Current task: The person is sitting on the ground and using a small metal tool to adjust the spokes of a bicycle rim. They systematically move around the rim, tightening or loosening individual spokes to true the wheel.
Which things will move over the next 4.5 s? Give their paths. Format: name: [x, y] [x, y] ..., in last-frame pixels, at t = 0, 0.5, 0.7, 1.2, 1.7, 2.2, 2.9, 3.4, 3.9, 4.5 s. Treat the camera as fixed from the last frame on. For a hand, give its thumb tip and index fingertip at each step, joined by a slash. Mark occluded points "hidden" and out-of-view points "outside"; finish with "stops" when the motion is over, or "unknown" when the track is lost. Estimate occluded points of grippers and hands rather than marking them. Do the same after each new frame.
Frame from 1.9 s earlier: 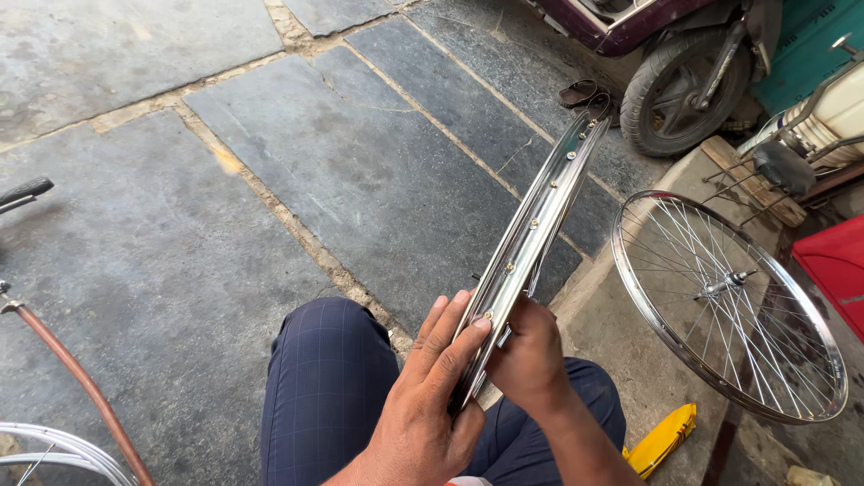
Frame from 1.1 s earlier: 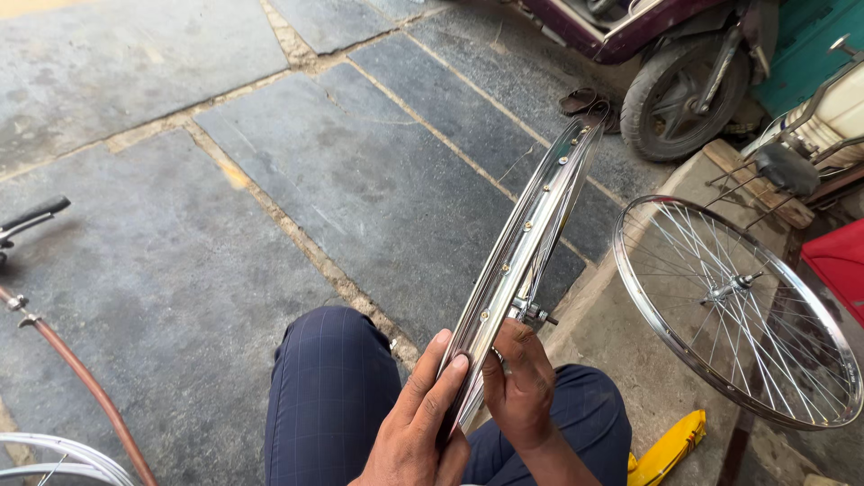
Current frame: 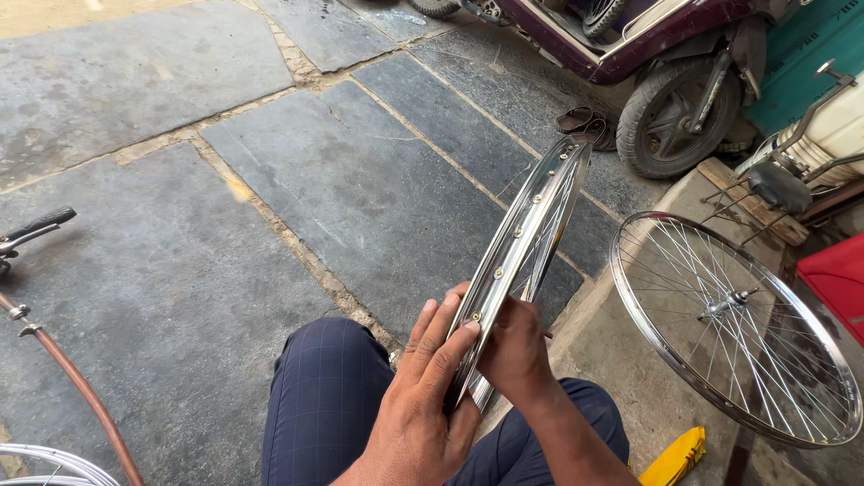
chrome spoked bicycle wheel: [518, 270] [514, 267] [512, 263] [514, 260] [515, 263] [517, 267] [516, 265] [512, 267] [502, 278] [510, 278]
left hand: [457, 400]/[471, 324] [454, 394]/[468, 322] [455, 392]/[467, 320] [455, 393]/[469, 321] [455, 391]/[469, 319] [457, 393]/[471, 323] [458, 392]/[473, 319] [456, 393]/[470, 321] [442, 392]/[446, 311] [449, 401]/[463, 318]
right hand: [457, 323]/[456, 299] [461, 320]/[459, 298] [474, 335]/[480, 303] [484, 333]/[487, 298] [484, 334]/[489, 296] [478, 341]/[487, 296] [475, 324]/[475, 289] [469, 329]/[468, 316] [479, 309]/[469, 297] [479, 311]/[467, 298]

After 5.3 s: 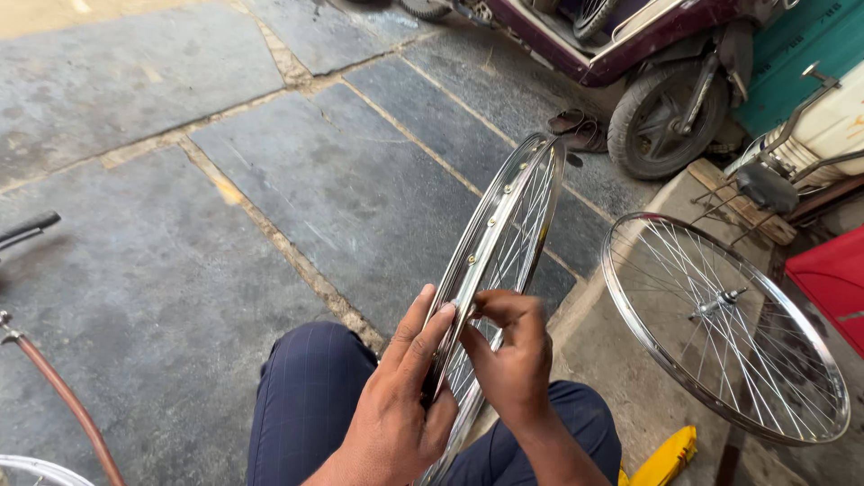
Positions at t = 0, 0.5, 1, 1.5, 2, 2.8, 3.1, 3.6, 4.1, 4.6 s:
chrome spoked bicycle wheel: [491, 290] [505, 266] [499, 273] [501, 267] [514, 263] [521, 273] [520, 269] [519, 272] [516, 272] [525, 267]
left hand: [440, 387]/[446, 306] [445, 406]/[465, 323] [442, 395]/[454, 316] [449, 400]/[461, 317] [476, 397]/[441, 285] [479, 398]/[450, 296] [478, 398]/[448, 298] [473, 402]/[448, 299] [471, 401]/[449, 303] [460, 414]/[483, 342]
right hand: [462, 317]/[488, 299] [477, 321]/[480, 301] [488, 309]/[479, 294] [473, 333]/[480, 300] [501, 326]/[511, 296] [496, 308]/[496, 288] [494, 327]/[520, 305] [491, 336]/[507, 313] [512, 317]/[510, 296] [495, 335]/[487, 323]

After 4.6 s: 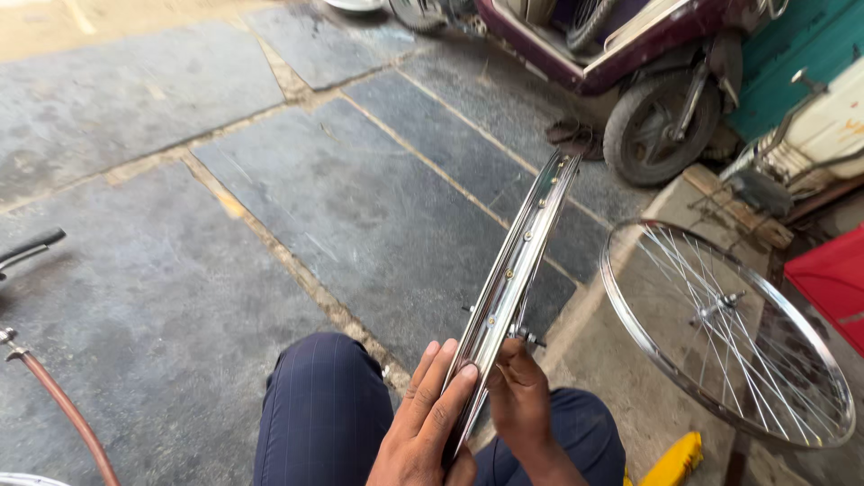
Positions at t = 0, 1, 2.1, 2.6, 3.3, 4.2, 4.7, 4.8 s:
chrome spoked bicycle wheel: [513, 290] [504, 290] [503, 290] [501, 293] [496, 298] [491, 311] [483, 310] [489, 305]
left hand: [454, 439]/[474, 365] [447, 421]/[464, 342] [452, 420]/[454, 349] [455, 418]/[456, 355] [444, 420]/[448, 350] [437, 417]/[445, 330] [435, 421]/[441, 334] [438, 423]/[440, 335]
right hand: [487, 357]/[478, 346] [444, 338]/[445, 320] [459, 360]/[465, 351] [440, 343]/[441, 321] [456, 350]/[460, 327] [458, 363]/[468, 342] [448, 346]/[476, 317] [441, 340]/[450, 322]

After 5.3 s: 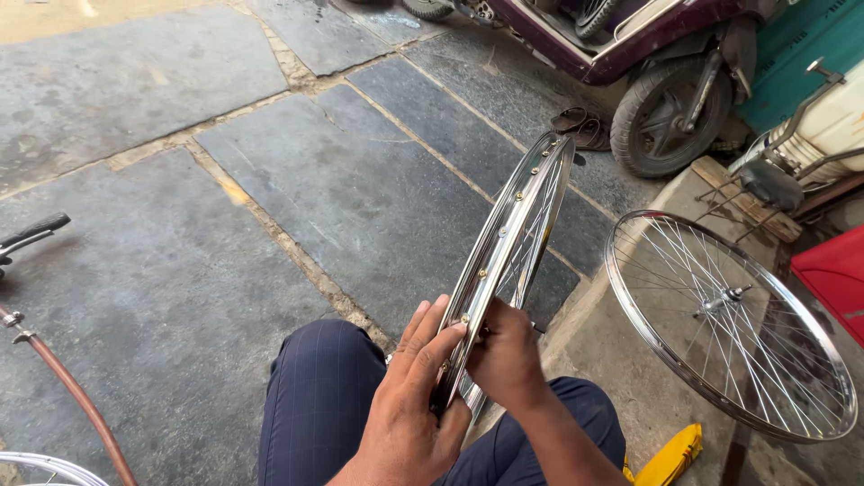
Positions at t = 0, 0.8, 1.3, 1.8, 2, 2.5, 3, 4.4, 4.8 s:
small metal spoke wrench: hidden [491, 334] [501, 337] [510, 341] [514, 342] hidden hidden hidden hidden
right hand: [461, 328]/[460, 314] [463, 318]/[473, 295] [462, 321]/[463, 300] [490, 336]/[488, 314] [492, 323]/[496, 312] [482, 332]/[470, 327] [461, 337]/[462, 306] [456, 328]/[455, 308] [469, 325]/[487, 294]

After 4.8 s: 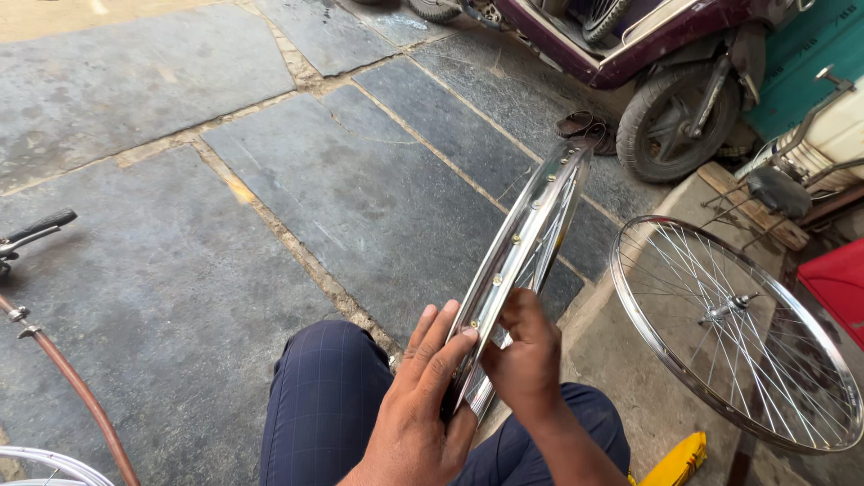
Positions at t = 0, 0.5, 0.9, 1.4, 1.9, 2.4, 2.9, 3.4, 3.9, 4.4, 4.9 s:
left hand: [455, 404]/[471, 332] [451, 402]/[465, 331] [452, 402]/[433, 310] [453, 396]/[429, 305] [453, 399]/[434, 310] [454, 393]/[435, 305] [447, 394]/[435, 312] [452, 399]/[465, 324] [458, 397]/[472, 320] [461, 394]/[474, 322] [483, 368]/[484, 329]
right hand: [475, 324]/[493, 293] [476, 342]/[475, 319] [458, 343]/[451, 299] [478, 336]/[473, 305] [452, 339]/[449, 299] [472, 329]/[477, 310] [458, 329]/[472, 322] [498, 322]/[487, 313] [481, 348]/[489, 319] [484, 337]/[507, 311] [491, 323]/[522, 294]

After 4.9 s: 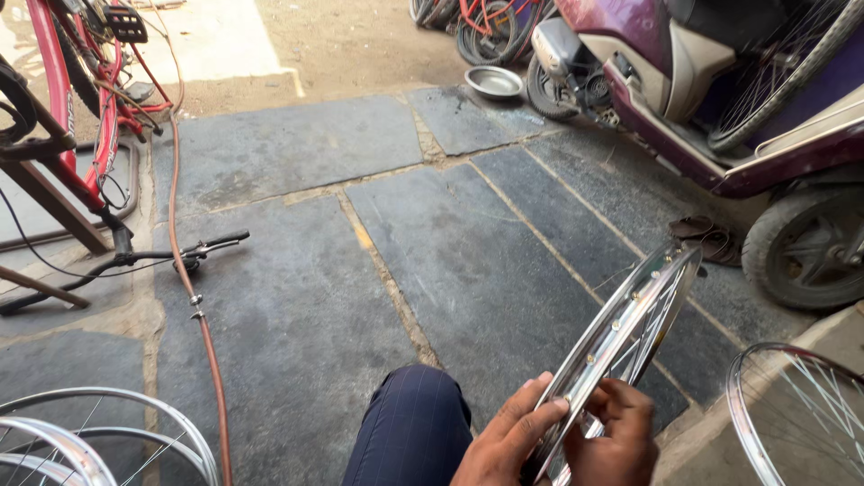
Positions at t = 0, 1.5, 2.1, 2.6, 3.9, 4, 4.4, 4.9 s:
chrome spoked bicycle wheel: [618, 367] [617, 360] [617, 361] [620, 362] [608, 352] [608, 350] [611, 360] [622, 360]
left hand: [556, 444]/[564, 405] [549, 468]/[545, 360] [548, 463]/[544, 359] [551, 466]/[546, 364] [535, 461]/[532, 359] [535, 463]/[532, 360] [535, 474]/[546, 394] [534, 474]/[563, 397]
right hand: [570, 402]/[608, 382] [576, 379]/[596, 364] [572, 385]/[576, 375] [628, 376]/[597, 366] [568, 406]/[556, 366] [573, 413]/[563, 379] [575, 395]/[592, 372] [567, 399]/[556, 392]

